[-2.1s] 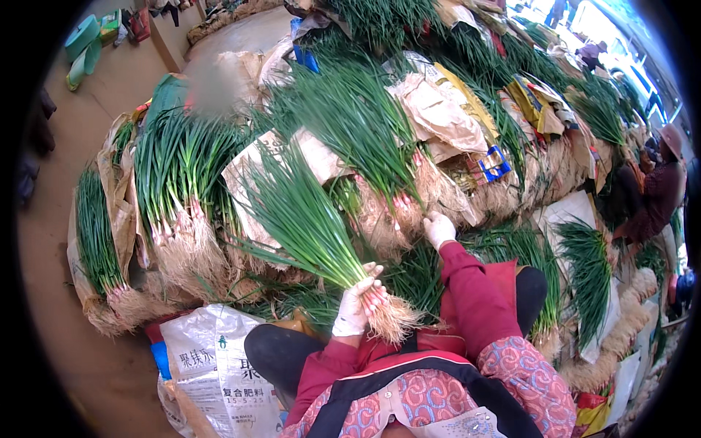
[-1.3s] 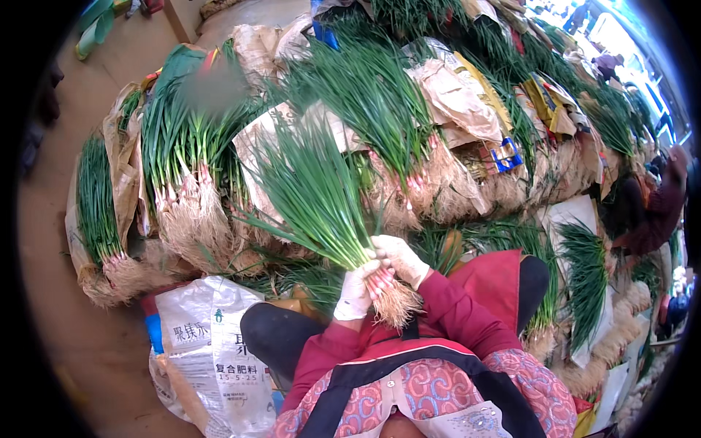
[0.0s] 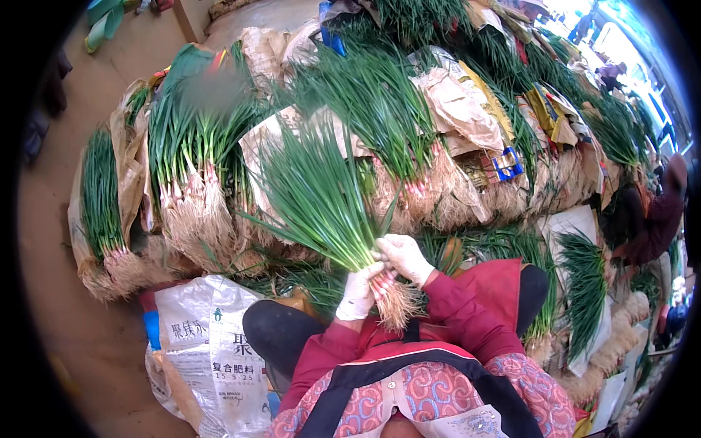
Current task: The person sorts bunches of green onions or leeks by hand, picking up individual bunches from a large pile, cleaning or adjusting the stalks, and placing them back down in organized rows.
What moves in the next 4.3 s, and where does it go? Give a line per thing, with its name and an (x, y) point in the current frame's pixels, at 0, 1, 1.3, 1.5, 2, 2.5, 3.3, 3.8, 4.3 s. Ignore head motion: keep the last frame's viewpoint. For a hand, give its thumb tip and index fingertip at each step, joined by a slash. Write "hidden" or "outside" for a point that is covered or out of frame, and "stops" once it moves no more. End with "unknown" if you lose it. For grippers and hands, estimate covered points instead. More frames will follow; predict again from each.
left hand: (380, 266)/(379, 257) (368, 263)/(370, 244) (372, 263)/(374, 248) (374, 262)/(377, 247) (378, 262)/(381, 251) (378, 266)/(376, 259) (379, 268)/(379, 260) (370, 261)/(366, 237) (369, 263)/(373, 243)
right hand: (381, 242)/(381, 254) (411, 304)/(412, 303) (414, 197)/(421, 200) (425, 187)/(427, 195) (377, 234)/(376, 246) (385, 240)/(390, 248) (379, 246)/(381, 256) (399, 272)/(411, 271) (399, 179)/(402, 186)

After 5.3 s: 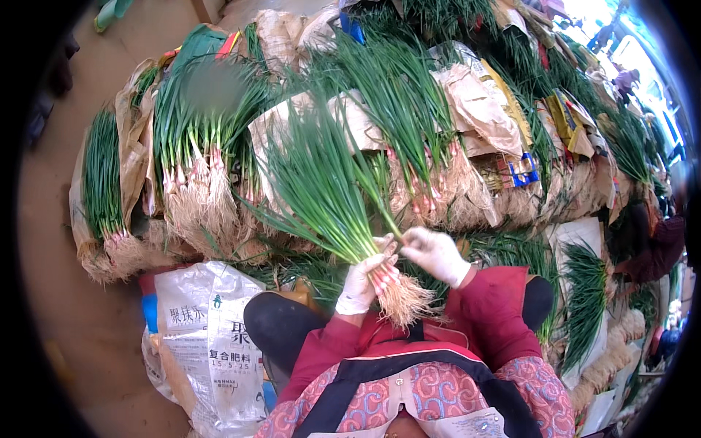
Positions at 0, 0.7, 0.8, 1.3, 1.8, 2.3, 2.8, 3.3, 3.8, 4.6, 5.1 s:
left hand: (380, 259)/(382, 242) (378, 266)/(375, 253) (377, 268)/(373, 256) (378, 262)/(384, 245) (383, 258)/(391, 244) (380, 269)/(384, 259) (382, 266)/(382, 255) (380, 262)/(390, 250) stops
right hand: (404, 252)/(405, 242) (379, 234)/(384, 245) (392, 223)/(396, 231) (412, 207)/(419, 208) (405, 243)/(410, 248) (386, 236)/(379, 240) (398, 235)/(404, 237) (433, 198)/(431, 203) (423, 233)/(417, 241) (392, 258)/(395, 260) (426, 206)/(430, 210)

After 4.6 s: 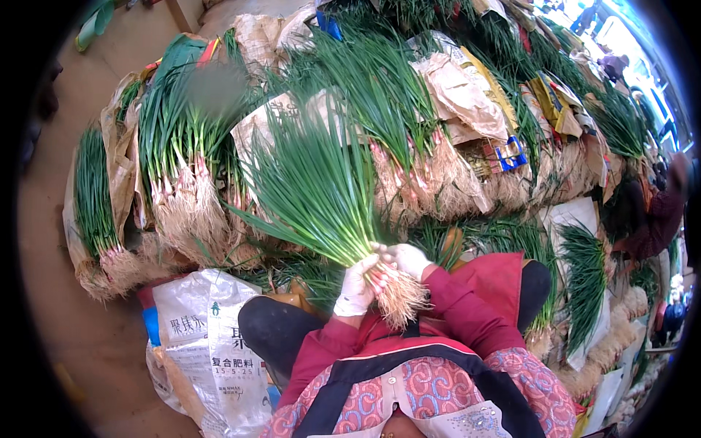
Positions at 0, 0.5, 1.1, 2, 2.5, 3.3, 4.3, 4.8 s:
left hand: (373, 257)/(376, 243) (373, 257)/(380, 242) (372, 260)/(380, 247) (371, 255)/(376, 235) (377, 257)/(382, 243) (376, 265)/(380, 255) (378, 259)/(385, 245) (377, 265)/(384, 255)
right hand: (384, 252)/(388, 254) (414, 197)/(419, 201) (383, 234)/(382, 241) (421, 175)/(419, 183) (398, 256)/(394, 265) (382, 235)/(382, 243) (400, 264)/(391, 267) (380, 239)/(380, 250)

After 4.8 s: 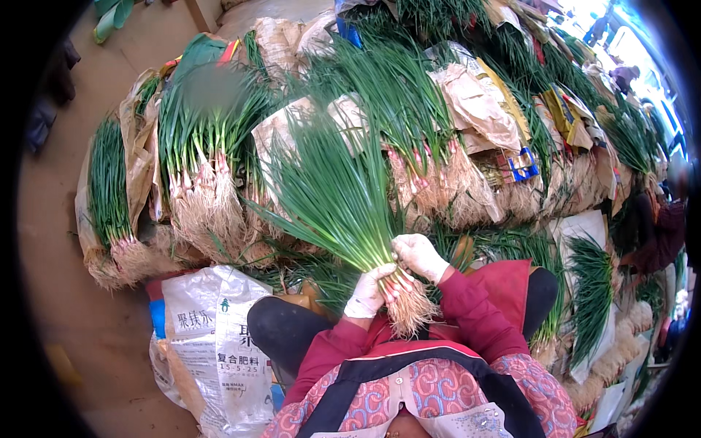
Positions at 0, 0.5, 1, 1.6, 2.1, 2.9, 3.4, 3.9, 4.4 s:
left hand: (390, 269)/(397, 259) (393, 268)/(395, 263) (382, 263)/(387, 241) (381, 262)/(384, 246) (380, 261)/(382, 246) (383, 258)/(386, 243) (387, 262)/(391, 251) (385, 268)/(387, 254) (384, 261)/(391, 240)
right hand: (394, 244)/(393, 254) (407, 251)/(416, 253) (416, 174)/(421, 172) (427, 153)/(428, 157) (414, 265)/(414, 260) (419, 224)/(417, 230) (385, 231)/(389, 243) (401, 215)/(402, 226) (411, 185)/(417, 184)

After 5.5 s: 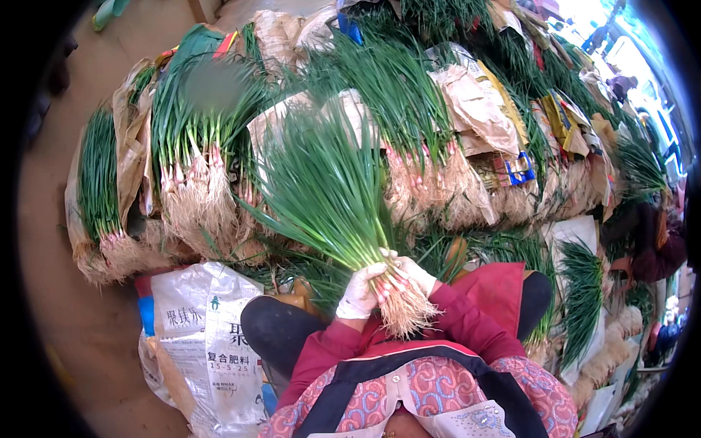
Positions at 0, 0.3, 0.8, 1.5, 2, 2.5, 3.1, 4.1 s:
left hand: (379, 268)/(384, 252) (382, 263)/(386, 236) (380, 261)/(391, 246) (375, 264)/(383, 246) (376, 263)/(387, 245) (377, 262)/(388, 248) (375, 264)/(383, 245) (381, 258)/(394, 259)
right hand: (385, 265)/(380, 277) (408, 186)/(410, 183) (404, 231)/(406, 232) (397, 236)/(404, 240) (414, 192)/(418, 195) (389, 231)/(382, 238) (399, 225)/(407, 229) (394, 242)/(389, 243)

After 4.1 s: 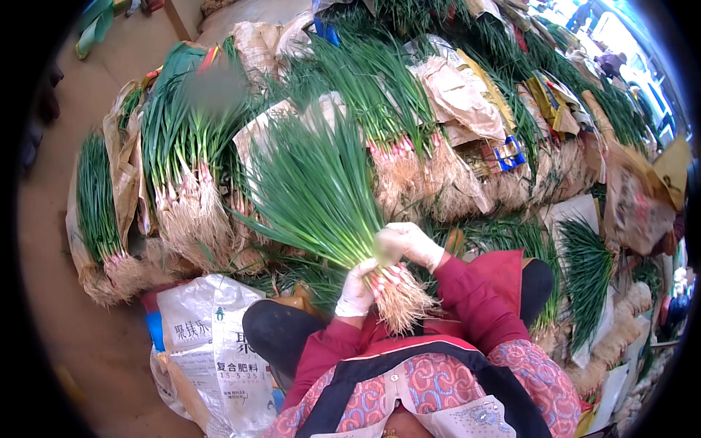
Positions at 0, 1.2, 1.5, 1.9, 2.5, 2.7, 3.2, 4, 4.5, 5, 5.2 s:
left hand: (373, 258)/(387, 257) (357, 261)/(372, 237) (358, 261)/(370, 238) (363, 259)/(374, 239) (373, 259)/(383, 246) (370, 258)/(379, 246) (370, 259)/(380, 240) (370, 255)/(382, 238) (364, 260)/(379, 260) (366, 262)/(382, 251) (361, 264)/(375, 247)
right hand: (385, 240)/(380, 241) (402, 204)/(408, 204) (417, 173)/(421, 171) (428, 150)/(429, 158) (379, 230)/(385, 239) (379, 232)/(382, 242) (401, 207)/(412, 209) (397, 255)/(402, 255) (379, 239)/(389, 243) (389, 261)/(395, 260) (373, 228)/(371, 242)

